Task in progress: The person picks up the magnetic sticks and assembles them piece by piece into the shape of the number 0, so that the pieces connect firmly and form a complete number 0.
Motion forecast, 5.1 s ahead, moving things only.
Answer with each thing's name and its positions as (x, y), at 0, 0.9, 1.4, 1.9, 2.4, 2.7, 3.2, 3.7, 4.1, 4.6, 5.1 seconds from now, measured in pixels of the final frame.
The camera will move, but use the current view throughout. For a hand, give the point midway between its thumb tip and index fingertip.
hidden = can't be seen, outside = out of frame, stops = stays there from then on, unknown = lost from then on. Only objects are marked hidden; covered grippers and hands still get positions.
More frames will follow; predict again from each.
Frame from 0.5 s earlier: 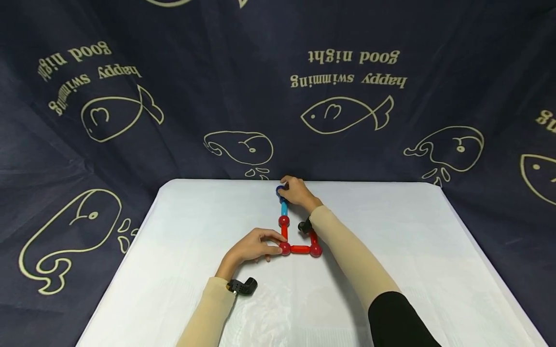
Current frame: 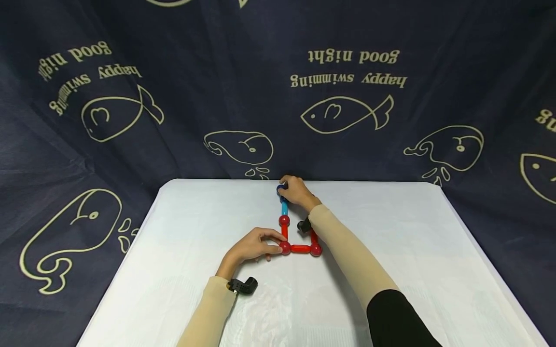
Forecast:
dark blue magnetic ball: (281, 189) (294, 195) (305, 209) (312, 218) stops
right hand: (279, 186) (293, 193) (306, 209) (313, 217) (315, 216) (315, 218) (314, 217) (315, 220) (313, 218) (325, 220) (341, 250)

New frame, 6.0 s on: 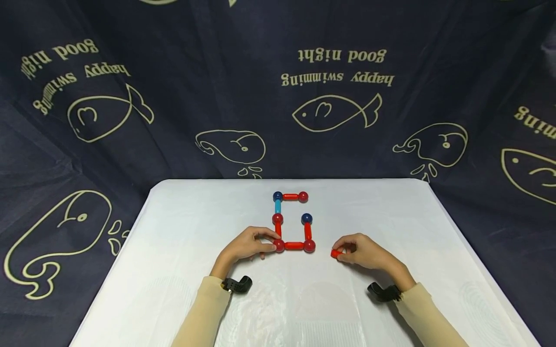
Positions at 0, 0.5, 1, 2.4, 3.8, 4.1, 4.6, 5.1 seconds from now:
red magnetic stick: (338, 254) (333, 245) (328, 236) (310, 204) (305, 207) stops
right hand: (337, 257) (332, 242) (326, 233) (310, 197) (307, 202) (307, 203) (305, 208) (305, 210)

